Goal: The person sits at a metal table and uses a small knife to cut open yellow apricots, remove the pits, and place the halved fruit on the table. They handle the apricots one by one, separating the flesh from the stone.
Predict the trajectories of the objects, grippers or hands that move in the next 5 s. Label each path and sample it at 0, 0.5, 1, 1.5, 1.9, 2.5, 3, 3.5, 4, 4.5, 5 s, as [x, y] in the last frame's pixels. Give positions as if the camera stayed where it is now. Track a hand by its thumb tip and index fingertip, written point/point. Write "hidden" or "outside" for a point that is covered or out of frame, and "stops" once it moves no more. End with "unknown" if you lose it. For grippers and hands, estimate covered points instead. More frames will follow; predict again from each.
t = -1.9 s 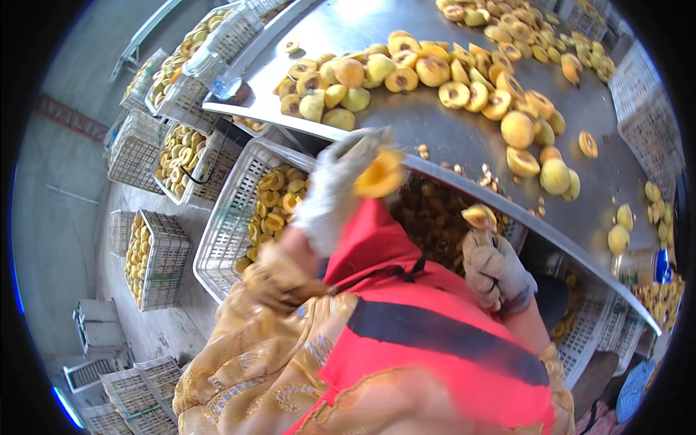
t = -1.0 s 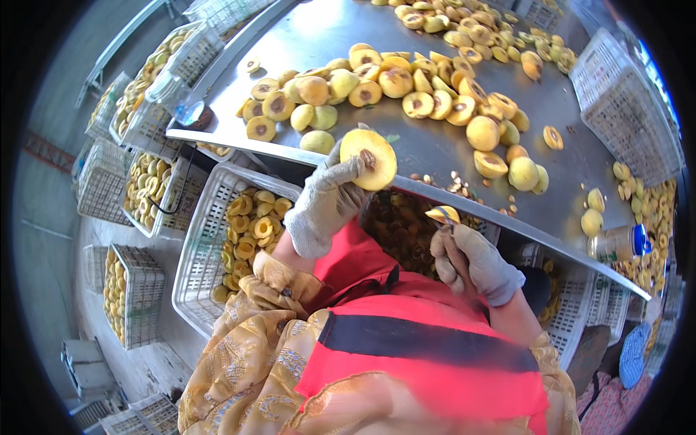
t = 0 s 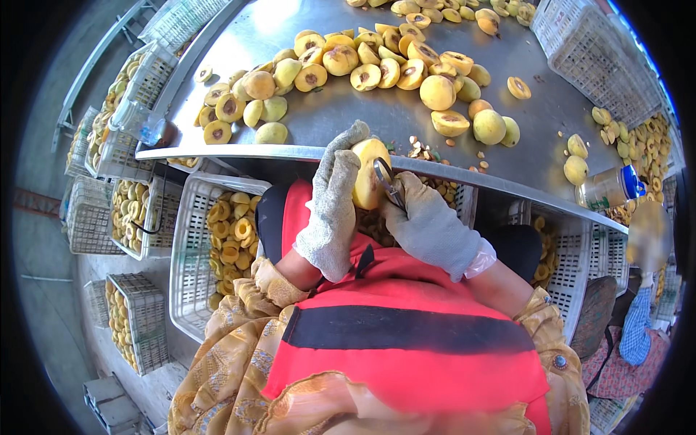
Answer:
small metal pitting knife: [391, 189] [386, 205] [391, 200] [390, 204] [407, 200] [405, 202] [415, 203] [408, 155] [380, 172] [361, 202] [355, 211]
yellow apricot half: [370, 173] [372, 186] [400, 174] [408, 179] [413, 173] [233, 188] hidden hidden hidden hidden hidden
yellow apricot half: [217, 133] [217, 133] [217, 133] [217, 133] [217, 133] [217, 133] [217, 133] [306, 156] [347, 187] [330, 184] [337, 199]
left hand: [340, 150]/[358, 131] [378, 159]/[392, 151] [382, 178]/[389, 159] [394, 181]/[403, 165] [416, 167]/[426, 162] [206, 179]/[227, 167] [212, 135]/[187, 127] [320, 158]/[317, 129] [310, 155]/[341, 141] [307, 165]/[330, 150] [348, 159]/[367, 172]
right hand: [384, 202]/[388, 184] [370, 231]/[379, 234] [374, 219]/[380, 233] [377, 236]/[387, 240] [403, 226]/[419, 229] [408, 210]/[409, 225] [419, 195]/[415, 223] [383, 170]/[397, 178] [357, 188]/[368, 192] [351, 214]/[359, 199] [349, 241]/[359, 245]

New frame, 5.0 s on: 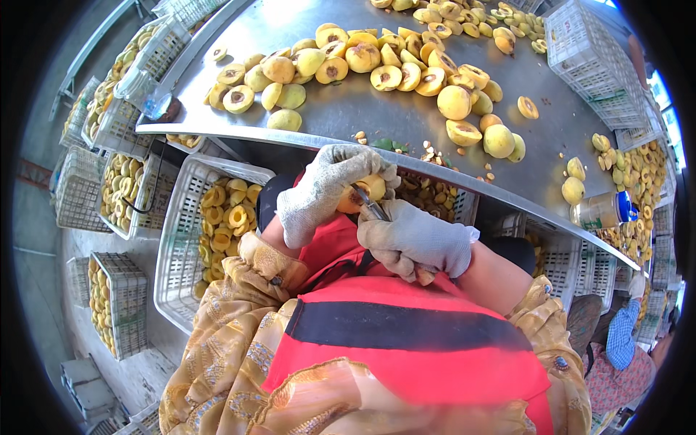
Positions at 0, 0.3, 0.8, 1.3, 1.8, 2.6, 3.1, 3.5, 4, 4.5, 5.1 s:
small metal pitting knife: [372, 207] [388, 202] [399, 213] [415, 209] [440, 169] [397, 180] [412, 189] [421, 218] [427, 216] [404, 168] [388, 191]
yellow apricot half: [363, 191] [380, 177] [349, 150] hidden hidden hidden hidden hidden hidden hidden hidden
greenish-yellow apricot half: [285, 121] [285, 121] [285, 121] [297, 122] [386, 124] [389, 152] [403, 160] [293, 153] hidden hidden hidden
yellow apricot half: [272, 96] [272, 96] [272, 96] [272, 96] [272, 96] [272, 96] [272, 96] [272, 96] [276, 98] [380, 151] [381, 167]
left hand: [373, 154]/[388, 169] [388, 158]/[403, 166] [320, 114]/[348, 114] [314, 128]/[286, 114] [344, 103]/[398, 103] [383, 137]/[386, 117] [414, 150]/[419, 147] [288, 123]/[304, 122] [286, 109]/[270, 89] [359, 129]/[379, 118] [366, 125]/[391, 138]
right hand: [363, 236]/[372, 241] [377, 228]/[389, 238] [384, 234]/[392, 240] [407, 225]/[418, 227] [425, 189]/[433, 199] [381, 198]/[376, 192] [402, 218]/[404, 223] [424, 236]/[428, 227] [418, 232]/[427, 234] [393, 181]/[403, 184] [382, 207]/[385, 187]

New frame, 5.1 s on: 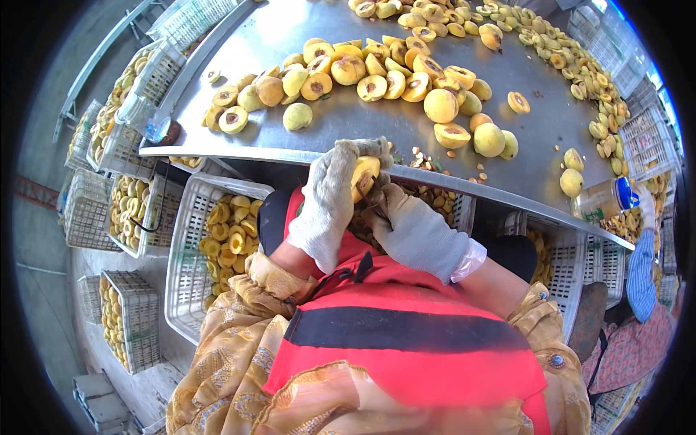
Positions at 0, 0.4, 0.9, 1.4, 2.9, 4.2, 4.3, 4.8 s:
small metal pitting knife: [376, 200] [387, 220] [398, 227] [420, 215] [368, 201] [376, 201] stops
yellow apricot half: [364, 177] [382, 191] [327, 163] hidden hidden hidden hidden hidden
greenish-yellow apricot half: [297, 116] [297, 116] [297, 116] [301, 116] [347, 193] [373, 180] [371, 179] [378, 187]
left hand: [345, 139]/[375, 148] [399, 164]/[392, 185] [297, 128]/[334, 134] [311, 130]/[302, 105] [322, 150]/[367, 159] [372, 152]/[381, 154] [371, 153]/[380, 154] [388, 168]/[391, 175]
right hand: [370, 216]/[373, 196] [376, 230]/[383, 230] [395, 237]/[402, 239] [415, 228]/[421, 230] [369, 224]/[381, 198] [365, 220]/[369, 226] [364, 221]/[366, 225] [373, 229]/[383, 242]

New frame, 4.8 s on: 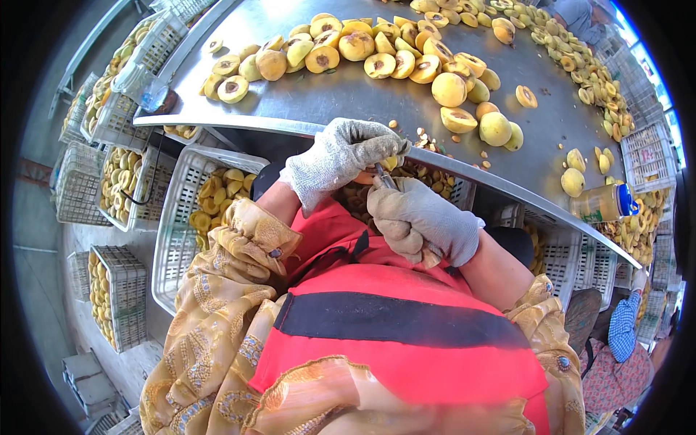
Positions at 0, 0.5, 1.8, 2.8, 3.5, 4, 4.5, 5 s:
small metal pitting knife: [383, 181] [390, 182] [433, 204] [422, 137] [390, 168] [375, 181] [387, 174] [384, 190]
yellow apricot half: [233, 89] [233, 89] [233, 89] [372, 146] [362, 146] [369, 155] [377, 150] [378, 150]
left hand: [394, 145]/[396, 152] [395, 129]/[405, 134] [217, 113]/[211, 114] [341, 117]/[374, 111] [356, 142]/[362, 117] [377, 129]/[379, 128] [373, 119]/[383, 115] [382, 137]/[389, 126]
right hand: [375, 206]/[385, 220] [379, 205]/[390, 216] [426, 217]/[431, 229] [393, 142]/[404, 156] [370, 192]/[371, 197] [356, 203]/[359, 206] [367, 198]/[366, 202] [367, 201]/[366, 205]

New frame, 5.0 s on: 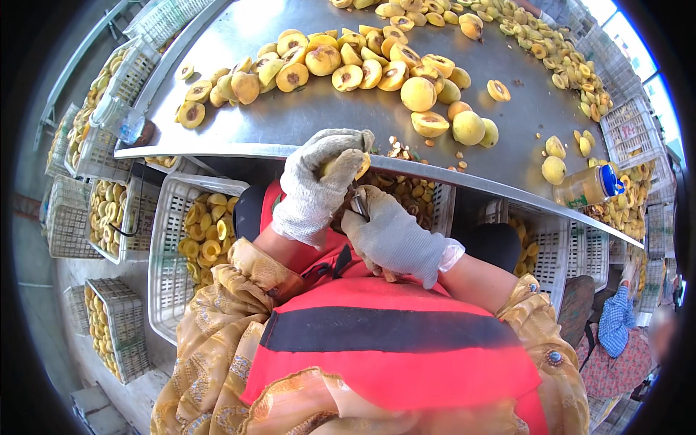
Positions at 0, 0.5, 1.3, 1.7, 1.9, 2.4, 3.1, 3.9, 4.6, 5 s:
small metal pitting knife: [360, 204] [362, 197] [381, 194] [433, 215] [421, 202] [393, 155] [359, 175] [335, 198] [371, 180] [370, 181]
yellow apricot half: [350, 165] [364, 178] [385, 164] [209, 225] hidden hidden hidden hidden hidden hidden
yellow apricot half: [191, 114] [191, 114] [191, 114] [191, 114] [191, 114] [284, 126] [327, 160] [326, 181] [369, 160] [362, 148]
left hand: [353, 152]/[358, 141] [367, 144]/[377, 148] [368, 125]/[388, 132] [216, 178]/[214, 177] [189, 110]/[179, 101] [281, 123]/[287, 94] [297, 145]/[328, 126] [328, 145]/[347, 154] [365, 129]/[376, 129] [334, 120]/[356, 118]
right hand: [343, 217]/[344, 220] [352, 224]/[367, 238] [384, 224]/[396, 229] [429, 223]/[436, 233] [412, 214]/[419, 224] [375, 173]/[383, 187] [346, 192]/[348, 171] [325, 223]/[340, 230] [371, 197]/[384, 209] [363, 202]/[380, 216]

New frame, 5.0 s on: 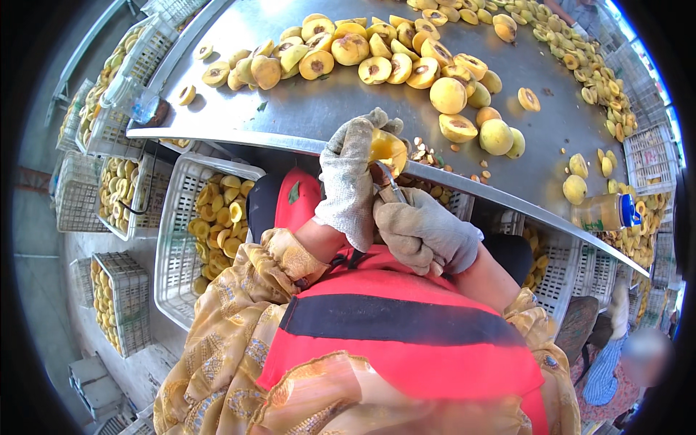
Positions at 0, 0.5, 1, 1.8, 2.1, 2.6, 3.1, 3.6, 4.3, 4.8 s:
small metal pitting knife: [391, 189] [421, 216] [442, 214] [413, 199] [403, 170] [369, 186] [369, 199] [383, 192] [393, 209] [422, 201]
orange apricot half: [265, 72] [265, 72] [277, 81] [349, 152] [370, 165] [349, 176] [360, 177] [371, 157] [364, 137] hidden
left hand: [359, 119]/[382, 118] [225, 145]/[222, 139] [278, 90]/[275, 63] [304, 130]/[353, 131] [316, 142]/[376, 144] [299, 135]/[355, 130] [333, 119]/[374, 147] [385, 163]/[372, 120] [303, 105]/[362, 103] [225, 93]/[203, 77]
right hand: [382, 211]/[399, 227] [413, 231]/[423, 239] [429, 229]/[438, 235] [402, 220]/[408, 224] [401, 188]/[425, 177] [364, 205]/[375, 192] [364, 208]/[374, 192] [364, 207]/[376, 225] [398, 234]/[408, 248] [415, 215]/[419, 214]

